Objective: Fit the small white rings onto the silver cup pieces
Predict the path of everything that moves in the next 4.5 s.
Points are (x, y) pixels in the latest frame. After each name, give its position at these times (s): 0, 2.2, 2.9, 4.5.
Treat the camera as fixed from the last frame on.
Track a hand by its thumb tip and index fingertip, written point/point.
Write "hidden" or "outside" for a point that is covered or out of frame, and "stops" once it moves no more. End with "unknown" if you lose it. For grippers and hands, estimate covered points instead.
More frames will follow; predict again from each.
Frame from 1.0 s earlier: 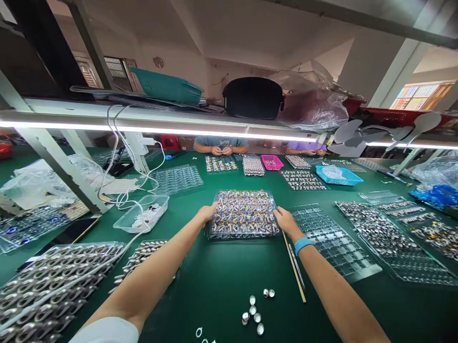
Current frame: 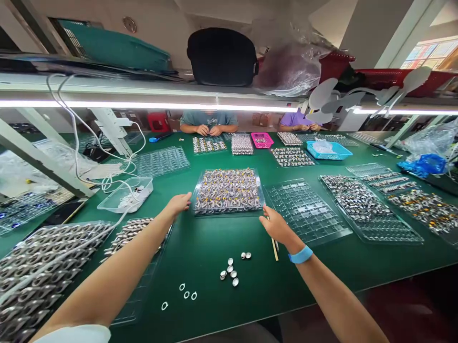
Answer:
clear tray stack of metal parts with yellow tabs: (228, 191) (227, 191) (226, 191) (220, 215)
right hand: (261, 216)/(261, 204) (259, 191)/(262, 189) (258, 195)/(260, 192) (254, 259)/(258, 240)

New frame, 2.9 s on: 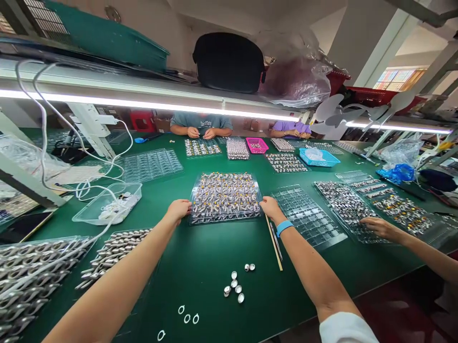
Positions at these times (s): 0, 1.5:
clear tray stack of metal parts with yellow tabs: (225, 197) (223, 224)
left hand: (193, 198)/(193, 199) (187, 261)/(186, 243)
right hand: (257, 201)/(259, 198) (261, 270)/(263, 249)

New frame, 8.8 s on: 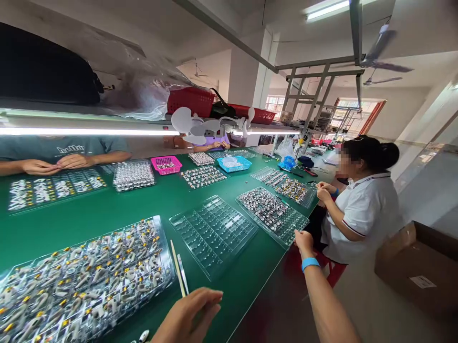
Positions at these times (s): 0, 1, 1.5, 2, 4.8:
clear tray filled with silver cups: (272, 215) (279, 223) (281, 225) (278, 221) (262, 215)
left hand: (220, 307)/(224, 301) (245, 209)/(246, 211) (247, 205)/(247, 208) (242, 200)/(243, 201) (214, 233)/(210, 232)
right hand: (293, 229)/(294, 230) (308, 237)/(312, 238) (307, 240)/(311, 237) (308, 234)/(311, 229) unknown

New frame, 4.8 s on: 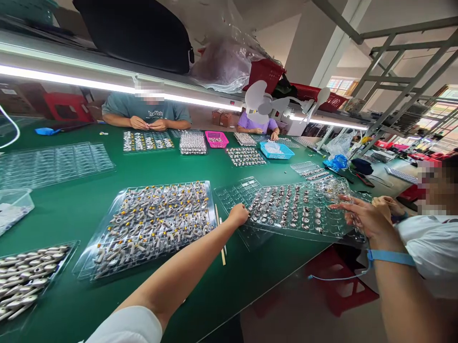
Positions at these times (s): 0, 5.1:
clear tray filled with silver cups: (301, 210) (307, 202)
left hand: (250, 210)/(247, 209) (267, 205)/(266, 198)

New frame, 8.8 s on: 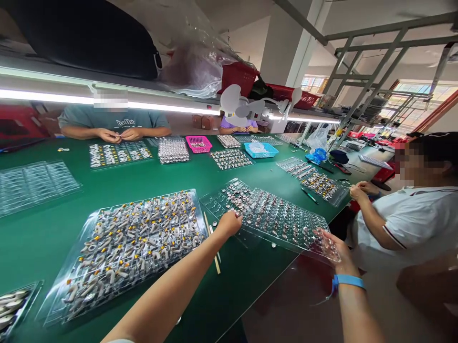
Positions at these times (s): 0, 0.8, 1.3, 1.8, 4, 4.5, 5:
clear tray filled with silver cups: (281, 219) (293, 209) (297, 196) (288, 193) (283, 192) stops
clear plastic grid tray, mostly empty: (233, 208) (233, 208) (233, 208) (233, 208) (241, 210) (249, 209) (260, 215)
left hand: (242, 217)/(239, 216) (251, 195)/(248, 195) (261, 179)/(259, 178) unknown

